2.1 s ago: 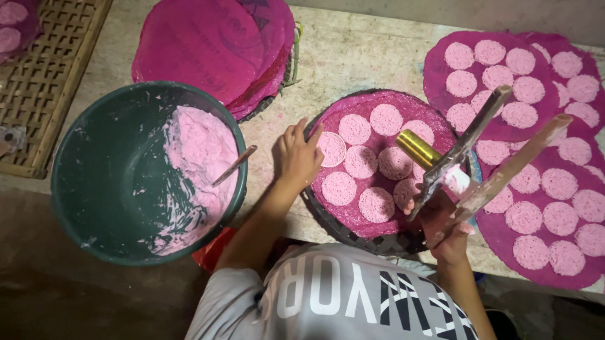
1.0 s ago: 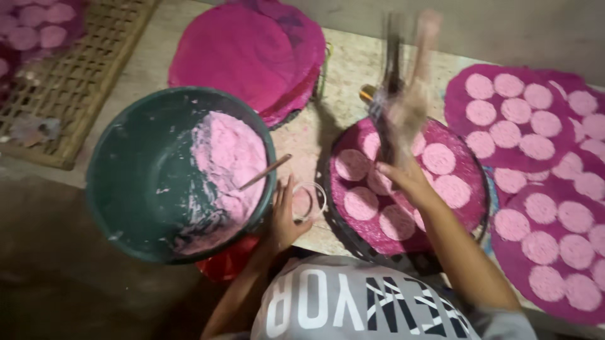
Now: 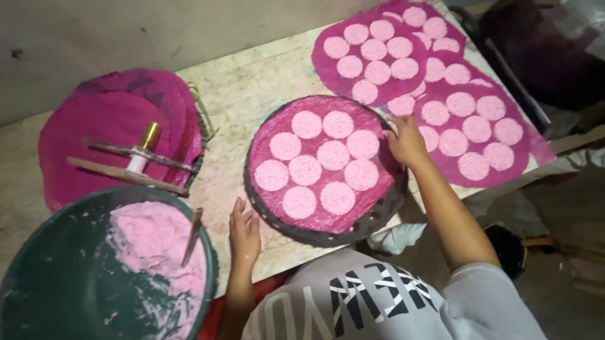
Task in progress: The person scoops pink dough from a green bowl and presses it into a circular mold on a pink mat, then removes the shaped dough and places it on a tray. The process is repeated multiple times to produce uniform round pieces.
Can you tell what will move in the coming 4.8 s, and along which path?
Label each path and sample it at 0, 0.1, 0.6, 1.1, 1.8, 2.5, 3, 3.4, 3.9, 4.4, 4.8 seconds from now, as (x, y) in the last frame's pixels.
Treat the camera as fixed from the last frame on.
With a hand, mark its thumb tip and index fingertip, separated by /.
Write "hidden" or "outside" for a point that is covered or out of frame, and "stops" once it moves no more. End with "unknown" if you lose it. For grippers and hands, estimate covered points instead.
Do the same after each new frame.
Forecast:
wooden dough press with brass cylinder: (137, 162) (137, 162) (137, 162) (137, 162) (137, 162) (137, 162) (137, 162) (137, 162) (137, 162) (147, 153) (216, 96)
white ring mold: (240, 249) (238, 248) (238, 248) (238, 248) (238, 248) (238, 248) (238, 248) (238, 248) (248, 244) (260, 240) (286, 210)
pink mesh mat with ten dough rounds: (319, 164) (317, 166) (310, 168) (316, 169) (316, 168) (348, 108) (414, 82) (400, 82) stops
left hand: (256, 216)/(241, 200) (258, 212)/(242, 196) (250, 210)/(242, 195) (253, 200)/(250, 200) (258, 192)/(255, 178) (278, 120)/(282, 108) (362, 68)/(364, 62) (326, 89)/(327, 80) (262, 211)/(255, 198) (259, 263)/(258, 259) (277, 237)/(277, 232)
right hand: (385, 132)/(387, 117) (389, 137)/(390, 123) (378, 143)/(379, 134) (371, 136)/(375, 130) (370, 134)/(358, 119) (419, 64)/(411, 45) (482, 52)/(482, 34) (469, 76)/(468, 63) (281, 131)/(271, 119) (181, 165)/(175, 139) (243, 132)/(231, 109)

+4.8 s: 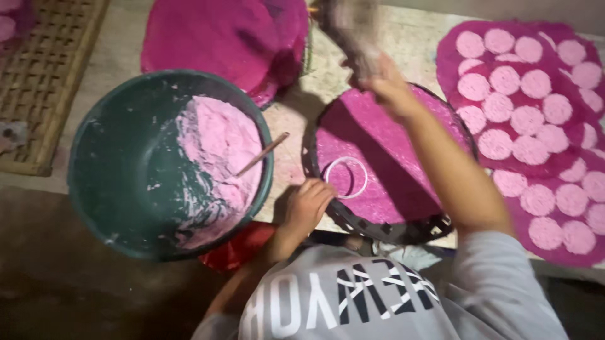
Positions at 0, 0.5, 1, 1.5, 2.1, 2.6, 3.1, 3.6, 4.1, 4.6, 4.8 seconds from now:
wooden dough press with brass cylinder: (352, 33) (388, 174) (358, 144) (361, 135) (360, 147) (361, 136) (375, 147) (445, 151) (494, 164) (388, 279) outside
white ring mold: (345, 178) (354, 172) (354, 172) (354, 172) (354, 172) (354, 172) (356, 174) (356, 174) (354, 145) (333, 139) (333, 139)
left hand: (329, 197)/(332, 193) (308, 113)/(354, 90) (288, 115)/(300, 119) (301, 110)/(311, 115) (300, 115)/(312, 121) (301, 104)/(312, 110) (321, 141)/(334, 140) (358, 195)/(339, 144) (362, 169)/(343, 116) (377, 263)/(381, 242) (340, 246)/(345, 224)
right hand: (358, 83)/(353, 55) (438, 175)/(410, 197) (395, 154)/(413, 192) (395, 151)/(414, 177) (395, 156)/(412, 186) (393, 151)/(407, 170) (407, 165)/(404, 177) (462, 193)/(427, 182) (493, 206)/(458, 191) (425, 270)/(415, 209) (407, 300)/(400, 260)

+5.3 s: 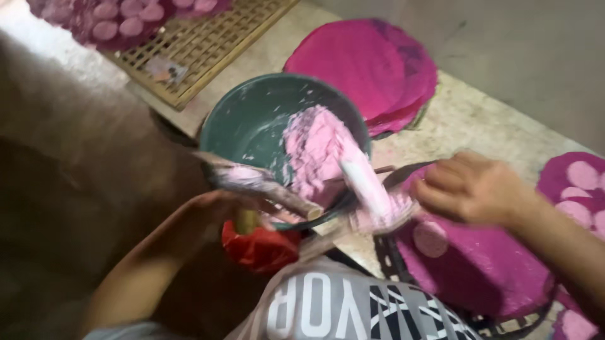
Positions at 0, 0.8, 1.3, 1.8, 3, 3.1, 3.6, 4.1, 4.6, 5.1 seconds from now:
wooden dough press with brass cylinder: (298, 203) (224, 173) (231, 174) (231, 168) (258, 149) (266, 151) (271, 155) (298, 165) (274, 136) (283, 132)
long wooden spatula: (369, 173) (355, 185) (320, 221) (316, 228) (370, 174) (364, 175) (369, 177) (350, 185) (316, 194) (328, 184)
left hand: (313, 198)/(312, 183) (250, 192)/(241, 178) (250, 180)/(238, 165) (253, 163)/(238, 147) (275, 166)/(272, 154) (274, 167)/(272, 155) (286, 176)/(281, 159) (301, 176)/(299, 155) (286, 148)/(270, 121) (294, 142)/(282, 110)
right hand: (425, 203)/(416, 185) (366, 194)/(365, 192) (338, 225)/(333, 221) (329, 240)/(317, 228) (377, 189)/(356, 171) (380, 188)/(357, 170) (400, 184)/(375, 169) (334, 193)/(316, 173) (323, 197)/(314, 168) (334, 189)/(328, 166)

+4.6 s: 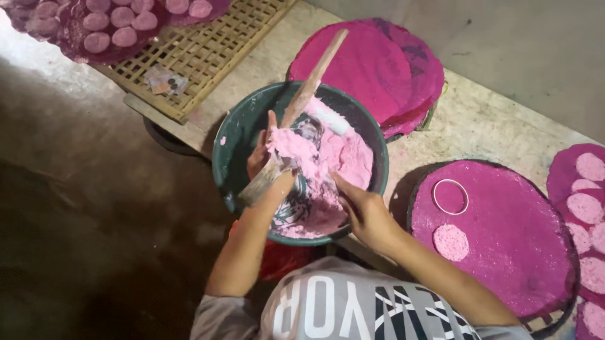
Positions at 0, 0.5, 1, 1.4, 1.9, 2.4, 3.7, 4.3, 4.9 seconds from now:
wooden dough press with brass cylinder: (288, 137) (296, 131) (303, 143) (316, 160) (297, 172) (289, 169) (265, 118) (315, 156) (449, 276)
long wooden spatula: (340, 196) (349, 184) (374, 170) (383, 172) (403, 169) (403, 176) (333, 189) (368, 173) (364, 167)
left hand: (301, 149)/(283, 121) (308, 141)/(294, 108) (296, 145)/(290, 113) (314, 172)/(319, 150) (297, 178)/(299, 164) (292, 169)/(292, 151) (284, 142)/(258, 115) (316, 186)/(322, 177) (429, 273)/(444, 260)
right hand: (347, 198)/(335, 169) (356, 189)/(349, 165) (380, 172)/(367, 156) (357, 183)/(354, 174) (370, 190)/(357, 178) (368, 190)/(355, 174) (340, 190)/(329, 170) (375, 188)/(372, 161) (509, 307)/(548, 284)

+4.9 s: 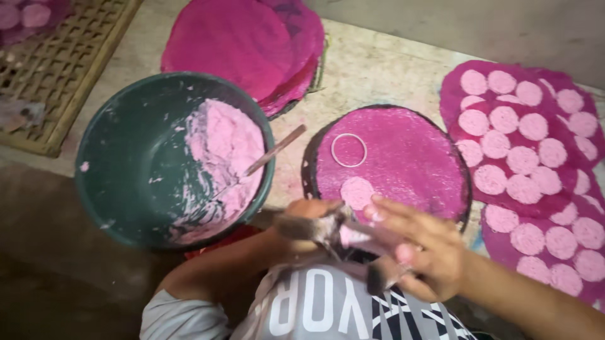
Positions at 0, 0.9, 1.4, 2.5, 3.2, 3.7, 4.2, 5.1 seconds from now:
wooden dough press with brass cylinder: (345, 241) (435, 198) (437, 195) (394, 202) (359, 167) (373, 162) (364, 171) (395, 173)
white ring mold: (349, 150) (346, 149) (349, 182) (352, 196) stops
round black lattice tray: (388, 179) (383, 180) (389, 167) stops
glossy pink mesh mat: (389, 175) (386, 175) (388, 166) (383, 164) stops
left hand: (338, 239)/(353, 220) (323, 145)/(318, 134) (334, 209)/(323, 180) (344, 147)/(368, 126) (292, 124)/(307, 123) (318, 116)/(327, 119) (314, 122)/(324, 124) (344, 168)/(350, 145)
right hand: (390, 256)/(398, 234) (436, 258)/(433, 222) (436, 250)/(435, 224) (437, 221)/(408, 247) (393, 180)/(389, 211) (399, 176)/(401, 198) (393, 181)/(399, 217) (434, 212)/(403, 214)

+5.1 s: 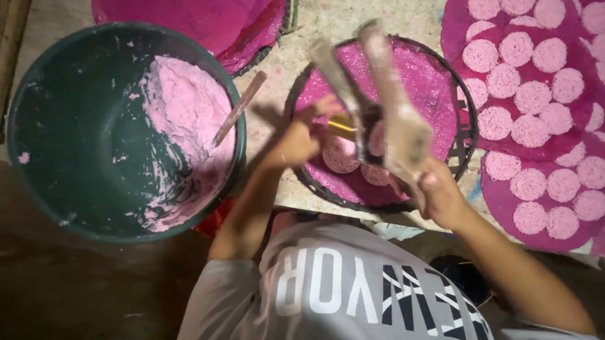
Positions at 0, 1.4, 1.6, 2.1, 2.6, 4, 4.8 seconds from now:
wooden dough press with brass cylinder: (386, 130) (469, 145) (453, 141) (354, 128) (346, 124) (346, 110) (420, 124)
white ring mold: (341, 153) (336, 138) (338, 143) (331, 143) stops
left hand: (328, 126)/(333, 96) (332, 163)/(333, 159) (339, 165)/(338, 147) (274, 82)/(290, 86) (277, 90)/(285, 94) (278, 75)/(297, 80) (321, 173)/(333, 153)
right hand: (430, 175)/(396, 175) (495, 203)/(445, 172) (475, 192)/(427, 170) (389, 128)/(399, 165) (374, 126)/(391, 154) (382, 120)/(387, 135) (444, 158)/(409, 163)

